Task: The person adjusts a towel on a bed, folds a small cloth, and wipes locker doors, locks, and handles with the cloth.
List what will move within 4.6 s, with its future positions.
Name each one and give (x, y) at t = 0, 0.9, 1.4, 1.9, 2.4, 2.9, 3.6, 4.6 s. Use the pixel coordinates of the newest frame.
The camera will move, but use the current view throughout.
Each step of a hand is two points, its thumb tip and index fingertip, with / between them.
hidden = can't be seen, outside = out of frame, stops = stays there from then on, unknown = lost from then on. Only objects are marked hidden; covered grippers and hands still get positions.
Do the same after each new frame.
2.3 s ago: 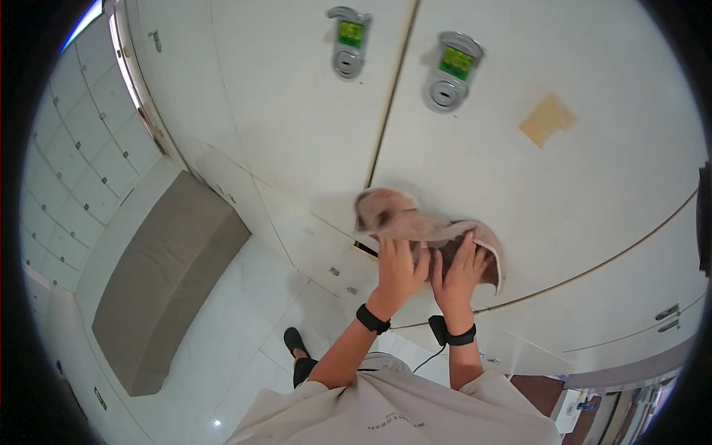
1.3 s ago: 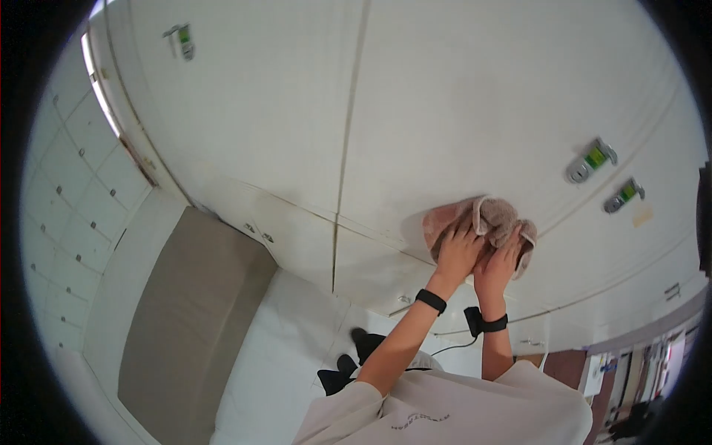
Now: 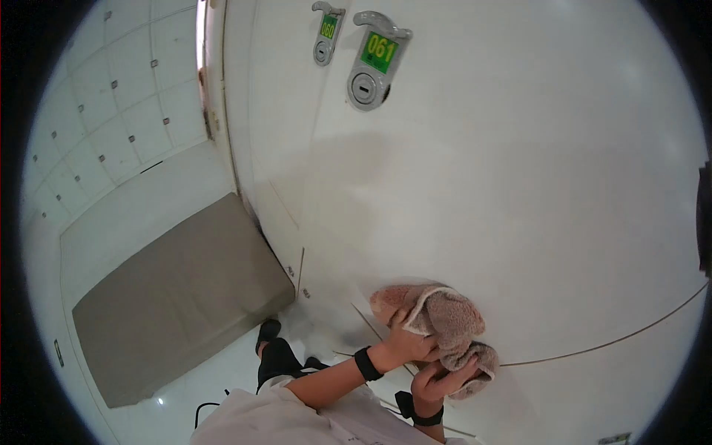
pinkish-brown cloth: (443, 328) (353, 246) (355, 244) (350, 240) (357, 241) (356, 242) (355, 251) (325, 273)
left hand: (446, 345)/(454, 322) (363, 264)/(362, 232) (361, 258)/(369, 230) (353, 261)/(353, 232) (360, 259)/(363, 231) (362, 260)/(370, 230) (358, 263)/(367, 239) (329, 292)/(335, 274)
right hand: (438, 367)/(472, 356) (347, 270)/(377, 250) (347, 267)/(376, 245) (338, 266)/(364, 237) (348, 268)/(377, 247) (350, 267)/(382, 246) (345, 273)/(377, 255) (316, 295)/(328, 274)

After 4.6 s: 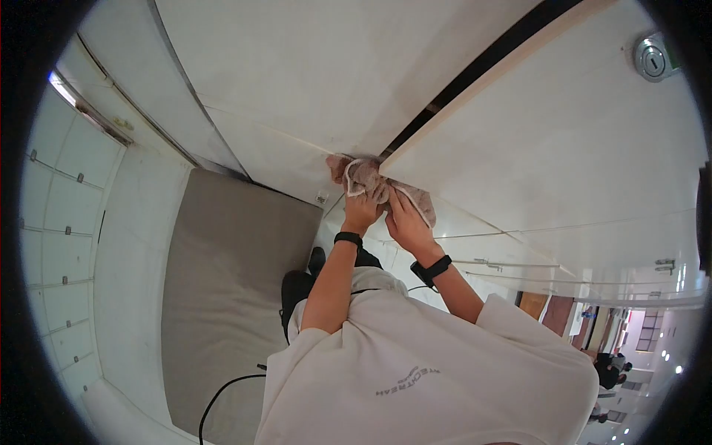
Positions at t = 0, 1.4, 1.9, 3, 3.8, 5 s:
pinkish-brown cloth: (376, 186) (365, 188) (368, 180) (369, 177) (376, 184) (404, 310)
small white locker door: (428, 231) (428, 231) (428, 231) (425, 232) (432, 249) (491, 308)
left hand: (383, 199)/(380, 180) (342, 188)/(330, 179) (362, 192)/(357, 178) (383, 200)/(379, 181) (379, 205)/(381, 181) (390, 323)/(385, 304)
right hand: (391, 215)/(391, 187) (376, 213)/(382, 183) (379, 214)/(387, 185) (375, 216)/(386, 192) (378, 217)/(387, 196) (413, 319)/(413, 305)

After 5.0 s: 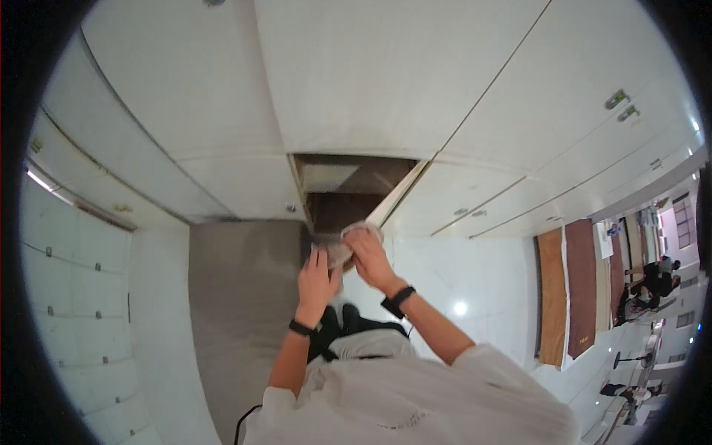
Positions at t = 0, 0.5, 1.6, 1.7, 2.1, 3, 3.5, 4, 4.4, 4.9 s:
pinkish-brown cloth: (343, 248) (385, 263) (443, 246) (444, 246) (438, 246) (440, 249) (435, 246) (433, 209) (437, 253) (439, 277)
small white locker door: (392, 204) (407, 215) (432, 197) (432, 197) (425, 213) (431, 214) (426, 207) (433, 224) (416, 232) (421, 236)
left hand: (337, 265)/(324, 248) (387, 284)/(375, 262) (438, 275)/(430, 266) (446, 286)/(443, 273) (450, 300)/(451, 283) (443, 282)/(437, 269) (444, 271)/(434, 275) (448, 238)/(438, 236) (440, 289)/(435, 275) (443, 310)/(449, 294)
right hand: (357, 256)/(345, 239) (396, 273)/(385, 259) (438, 224)/(432, 213) (442, 226)/(436, 213) (442, 240)/(437, 219) (443, 238)/(444, 211) (440, 238)/(442, 207) (430, 195)/(430, 166) (437, 244)/(438, 211) (441, 272)/(444, 240)

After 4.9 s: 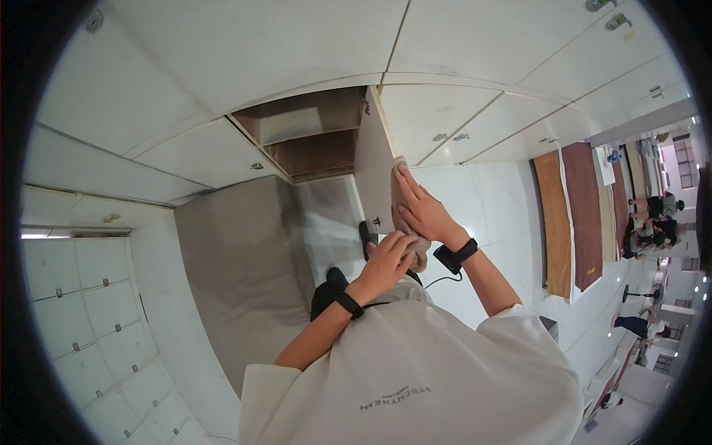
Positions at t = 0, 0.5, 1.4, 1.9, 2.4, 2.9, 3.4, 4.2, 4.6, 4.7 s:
pinkish-brown cloth: (402, 215) (388, 148) (402, 208) (395, 206) (322, 193) (318, 137) (291, 133) (164, 117) (93, 65) (85, 71)
small white locker door: (377, 170) (394, 155) (400, 185) (382, 198) (357, 135) (323, 146) (290, 152) (182, 118) stops
left hand: (411, 254)/(415, 235) (417, 192)/(402, 165) (429, 245)/(421, 230) (414, 244)/(404, 240) (317, 235)/(304, 220) (324, 166)/(314, 151) (287, 156)/(282, 140) (174, 124)/(157, 112) (100, 94)/(91, 84) (89, 118)/(83, 106)
right hand: (405, 208)/(402, 171) (383, 129)/(377, 97) (403, 205)/(397, 169) (391, 217)/(383, 186) (330, 199)/(311, 186) (332, 141)/(313, 131) (304, 140)/(288, 131) (179, 135)/(154, 132) unknown

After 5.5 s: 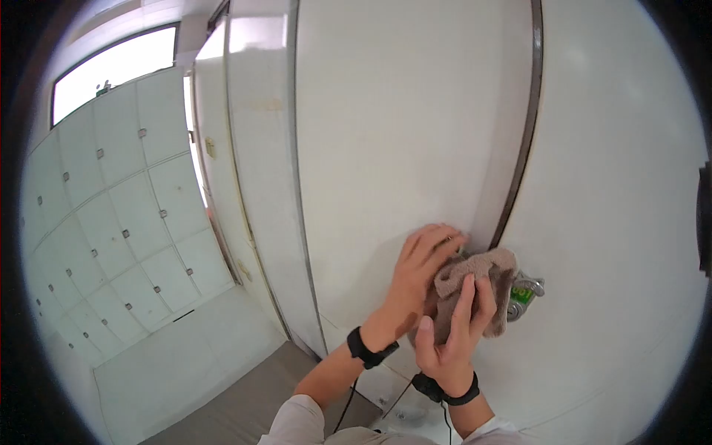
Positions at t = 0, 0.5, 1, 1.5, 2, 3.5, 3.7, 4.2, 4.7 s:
pinkish-brown cloth: (469, 289) (464, 299) (472, 321) (501, 347) (458, 350) outside outside hidden hidden
left hand: (443, 266)/(455, 233) (445, 276)/(461, 244) (431, 294)/(441, 269) (468, 361)/(474, 332) (434, 381)/(435, 353) outside outside unknown
right hand: (426, 321)/(469, 276) (444, 326)/(480, 285) (464, 351)/(479, 326) (489, 365)/(522, 346) (453, 359)/(463, 334) outside outside unknown

